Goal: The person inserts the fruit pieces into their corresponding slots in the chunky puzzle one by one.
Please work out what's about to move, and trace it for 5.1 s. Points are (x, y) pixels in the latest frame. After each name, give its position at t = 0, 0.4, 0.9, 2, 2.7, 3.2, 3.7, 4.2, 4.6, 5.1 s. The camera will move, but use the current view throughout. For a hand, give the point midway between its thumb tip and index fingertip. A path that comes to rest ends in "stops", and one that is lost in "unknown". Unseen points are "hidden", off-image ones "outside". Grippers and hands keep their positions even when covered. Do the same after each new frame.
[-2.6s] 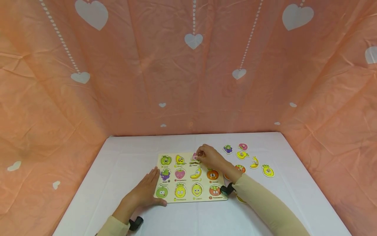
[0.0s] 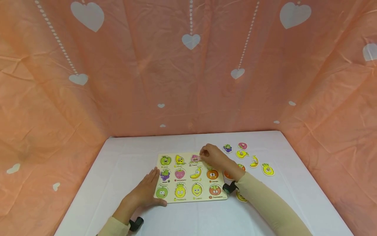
yellow pear puzzle piece: (242, 154) (242, 154) (242, 154) (240, 154) (240, 155) (240, 155) (240, 154) (237, 154) (233, 154) (226, 154)
right hand: (198, 157) (204, 154) (215, 153) (237, 155) (239, 156) (239, 156) (239, 155) (237, 154) (232, 153) (226, 153)

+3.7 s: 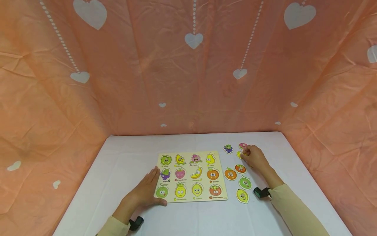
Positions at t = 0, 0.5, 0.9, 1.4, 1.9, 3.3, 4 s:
yellow pear puzzle piece: (241, 155) (238, 155) (234, 154) (228, 154) (222, 155) (210, 159) (210, 159)
right hand: (240, 156) (237, 154) (233, 154) (227, 154) (220, 155) (209, 158) (209, 159)

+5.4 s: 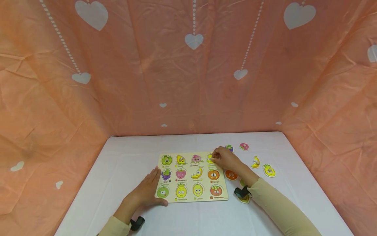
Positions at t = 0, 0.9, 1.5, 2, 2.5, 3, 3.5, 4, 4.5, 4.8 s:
purple grape puzzle piece: (229, 148) (229, 149) (229, 149) (229, 149) (229, 150) (227, 149) (222, 150) (213, 153) (206, 156) (200, 159)
right hand: (210, 160) (223, 150) (227, 148) (227, 148) (227, 149) (226, 148) (220, 150) (212, 153) (204, 157) (199, 159)

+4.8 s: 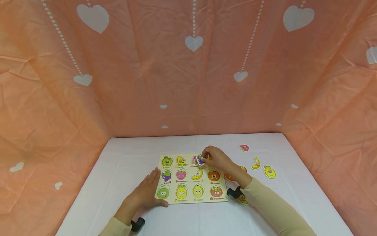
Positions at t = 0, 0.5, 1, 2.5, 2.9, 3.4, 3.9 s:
purple grape puzzle piece: (200, 160) (194, 163) (185, 168) (167, 176) stops
right hand: (200, 160) (192, 163) (184, 168) (166, 174) stops

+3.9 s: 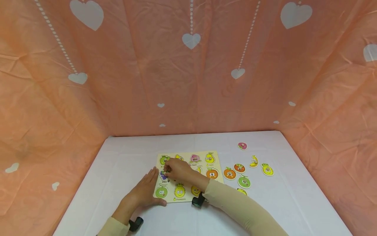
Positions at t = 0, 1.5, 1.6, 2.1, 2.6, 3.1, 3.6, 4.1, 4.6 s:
right hand: (162, 174) (185, 163) (188, 162) (202, 157) (218, 152) (230, 144) (238, 140) (239, 144) (239, 145)

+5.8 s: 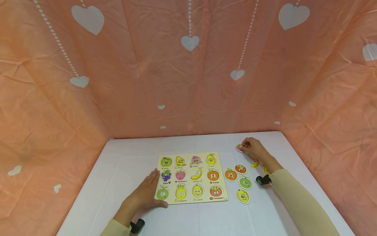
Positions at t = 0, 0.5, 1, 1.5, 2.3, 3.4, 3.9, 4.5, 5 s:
pink strawberry puzzle piece: (240, 148) (234, 150) (226, 150) (218, 152) (202, 161) (183, 172) (180, 175) stops
right hand: (239, 148) (233, 150) (224, 150) (216, 153) (201, 161) (182, 173) (179, 175) stops

